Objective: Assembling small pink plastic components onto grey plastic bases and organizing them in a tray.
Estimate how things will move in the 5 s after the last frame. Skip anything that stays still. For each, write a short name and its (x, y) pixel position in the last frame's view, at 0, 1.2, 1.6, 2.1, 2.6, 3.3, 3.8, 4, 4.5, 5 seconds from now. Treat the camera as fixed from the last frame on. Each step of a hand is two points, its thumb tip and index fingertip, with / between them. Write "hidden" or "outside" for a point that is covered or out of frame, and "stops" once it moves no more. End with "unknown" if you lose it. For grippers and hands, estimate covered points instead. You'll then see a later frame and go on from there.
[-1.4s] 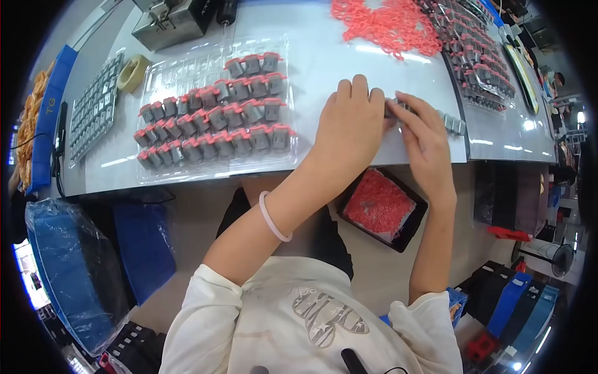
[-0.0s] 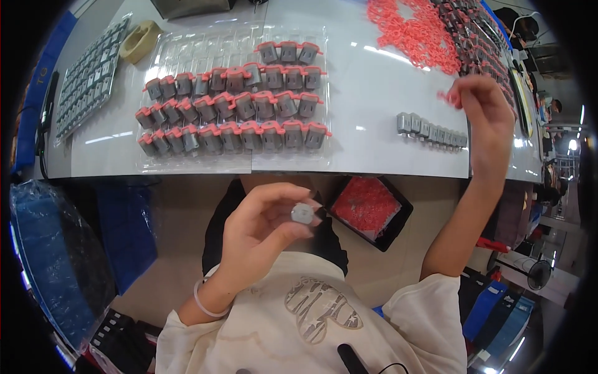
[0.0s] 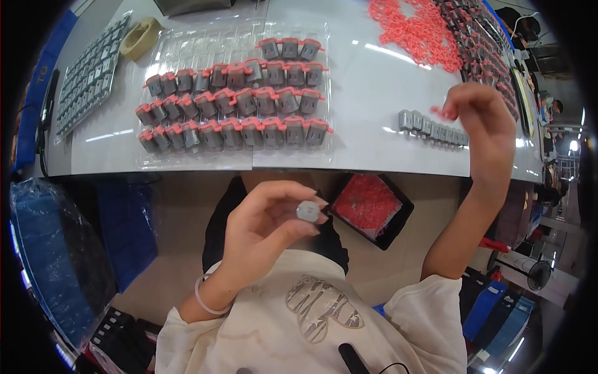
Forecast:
grey plastic base: (307, 211) (319, 243) (319, 266) (309, 237) (248, 32) (254, 50) stops
grey plastic base: (406, 120) (406, 120) (406, 120) (406, 120) (406, 120) (406, 120) (409, 129) (403, 144) (380, 198) (261, 231)
pink plastic clip: (445, 112) (326, 239) (331, 272) (325, 237) (252, 18) (252, 41) stops
left hand: (310, 222)/(307, 192) (319, 254)/(318, 221) (327, 273)/(318, 237) (322, 260)/(303, 195) (259, 222)/(266, 188) (314, 227)/(326, 208) (406, 148)/(411, 121) (405, 152)/(412, 129) (377, 208)/(394, 187) (269, 244)/(267, 221)
right hand: (460, 108)/(455, 98) (322, 264)/(336, 232) (329, 292)/(333, 270) (320, 271)/(319, 238) (252, 26)/(258, 6) (409, 88)/(399, 64) (418, 145)/(420, 118) (418, 147)/(421, 123) (446, 109)/(444, 88) (425, 40)/(427, 35)

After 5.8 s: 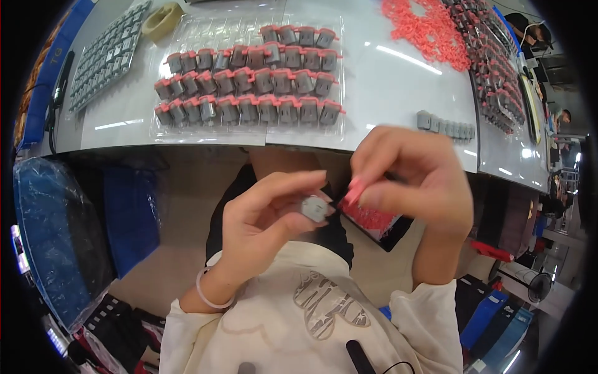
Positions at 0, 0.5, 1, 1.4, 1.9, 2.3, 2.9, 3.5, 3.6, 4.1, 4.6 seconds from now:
grey plastic base: (314, 209) (307, 224) (311, 239) (311, 233) (314, 233) (315, 229) (313, 234) (295, 244) (292, 244) (266, 173) (251, 37)
pink plastic clip: (353, 194) (314, 221) (326, 241) (330, 245) (333, 239) (317, 238) (321, 227) (308, 247) (306, 246) (275, 168) (244, 33)
left hand: (317, 225)/(313, 178) (311, 235)/(311, 211) (315, 249)/(303, 206) (317, 248)/(303, 202) (309, 251)/(304, 223) (316, 248)/(308, 225) (312, 247)/(305, 223) (303, 259)/(285, 222) (300, 256)/(282, 221) (263, 210)/(243, 157) (238, 192)/(242, 177)
right hand: (365, 197)/(366, 185) (323, 237)/(323, 216) (326, 261)/(327, 237) (327, 259)/(318, 238) (328, 273)/(344, 234) (306, 262)/(324, 238) (315, 258)/(326, 227) (309, 275)/(306, 238) (315, 281)/(309, 242) (287, 193)/(283, 163) (253, 33)/(265, 29)

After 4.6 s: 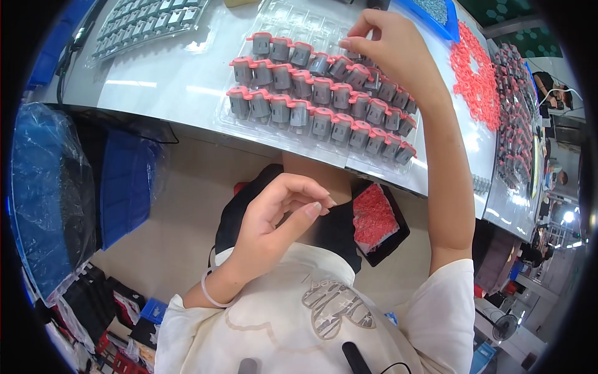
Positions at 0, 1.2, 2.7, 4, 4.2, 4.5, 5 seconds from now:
grey plastic base: hidden (461, 182) (394, 228) (382, 296) (381, 279) (362, 244) (378, 144)
pink plastic clip: hidden hidden (482, 126) (377, 292) (377, 282) (375, 247) (382, 137)
left hand: (314, 208)/(318, 194) (432, 184)/(451, 159) (381, 237)/(376, 206) (378, 290)/(369, 279) (379, 283)/(368, 266) (366, 262)/(357, 220) (345, 234)/(342, 175)
right hand: (352, 46)/(361, 46) (444, 180)/(451, 164) (480, 131)/(480, 126) (380, 290)/(380, 288) (379, 287)/(382, 283) (370, 271)/(373, 231) (382, 148)/(381, 115)

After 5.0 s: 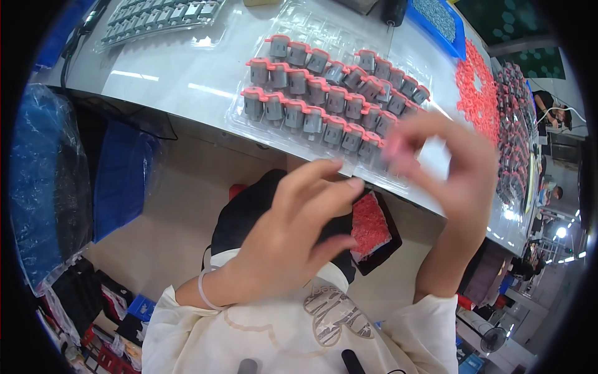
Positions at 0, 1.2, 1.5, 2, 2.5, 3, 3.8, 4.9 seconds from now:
grey plastic base: (392, 154) (349, 52) stops
grey plastic base: (446, 186) (446, 186) (446, 191) (416, 232) (377, 228) (373, 232) (369, 265) (376, 261)
pink plastic clip: (396, 148) (350, 43) stops
pink plastic clip: hidden hidden hidden hidden (463, 117) (456, 160) (376, 273) (386, 258)
left hand: (349, 240)/(354, 182) (411, 232)/(429, 212) (435, 201)/(448, 181) (415, 241)/(424, 212) (379, 237)/(384, 216) (373, 244)/(376, 214) (373, 271)/(377, 245) (374, 266)/(378, 247)
right hand: (393, 158)/(395, 127) (454, 203)/(458, 185) (447, 205)/(454, 186) (486, 156)/(490, 146) (463, 123)/(466, 118) (464, 160)/(455, 160) (388, 277)/(389, 269) (380, 272)/(393, 255)

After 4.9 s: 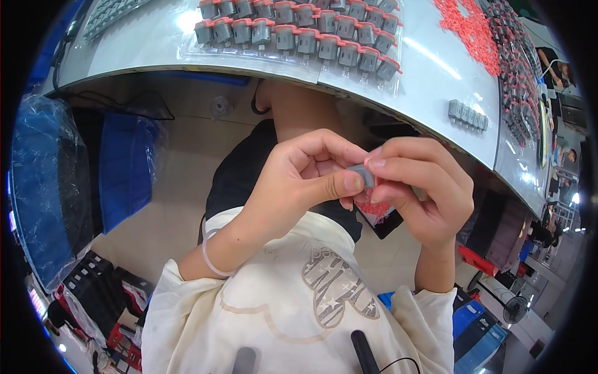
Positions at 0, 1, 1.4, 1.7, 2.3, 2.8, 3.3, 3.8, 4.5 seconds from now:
grey plastic base: (360, 176) (361, 169) (361, 181) (362, 190) (363, 201) (356, 220) (339, 167) outside hidden
pink plastic clip: (371, 168) (381, 173) (379, 183) (380, 192) (373, 198) (368, 220) (353, 168) outside hidden
left hand: (356, 180)/(362, 159) (364, 187)/(349, 151) (365, 201)/(353, 164) (365, 208)/(359, 167) (366, 219)/(342, 192) (356, 228)/(317, 206) (324, 191)/(317, 143) (167, 101)/(175, 92) (228, 122)/(228, 98)
right hand: (368, 191)/(380, 163) (371, 182)/(382, 155) (368, 207)/(385, 167) (365, 222)/(383, 180) (361, 238)/(380, 194) (353, 258)/(366, 208) (346, 200)/(352, 136) outside outside

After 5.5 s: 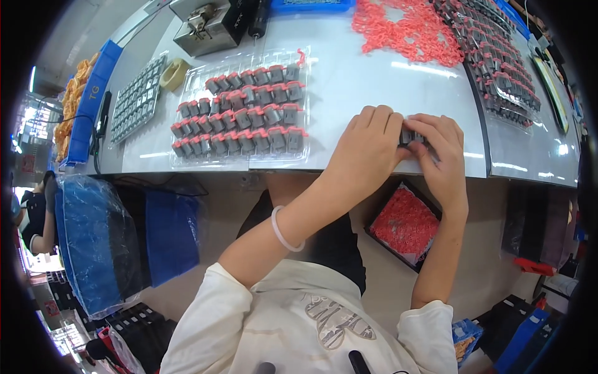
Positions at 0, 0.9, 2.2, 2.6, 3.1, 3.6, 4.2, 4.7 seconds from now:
grey plastic base: (404, 135) (293, 224) (392, 130) stops
grey plastic base: (292, 72) (292, 72) (292, 72) (291, 75) (293, 75) (291, 128) (285, 200) (270, 237)
pink plastic clip: (301, 57) (302, 56) (453, 144) (450, 153) (336, 63) (300, 107) (288, 198) (274, 241)
left hand: (400, 152)/(398, 124) (304, 242)/(304, 219) (399, 148)/(394, 119) (287, 68)/(289, 53) (292, 75)/(293, 64) (291, 135)/(291, 105) (289, 216)/(276, 169) (276, 242)/(243, 211)
right hand: (416, 144)/(410, 122) (331, 58)/(316, 52) (453, 153)/(457, 150) (448, 159)/(450, 154) (349, 68)/(347, 66) (314, 117)/(310, 110) (295, 211)/(298, 191) (278, 275)/(270, 235)

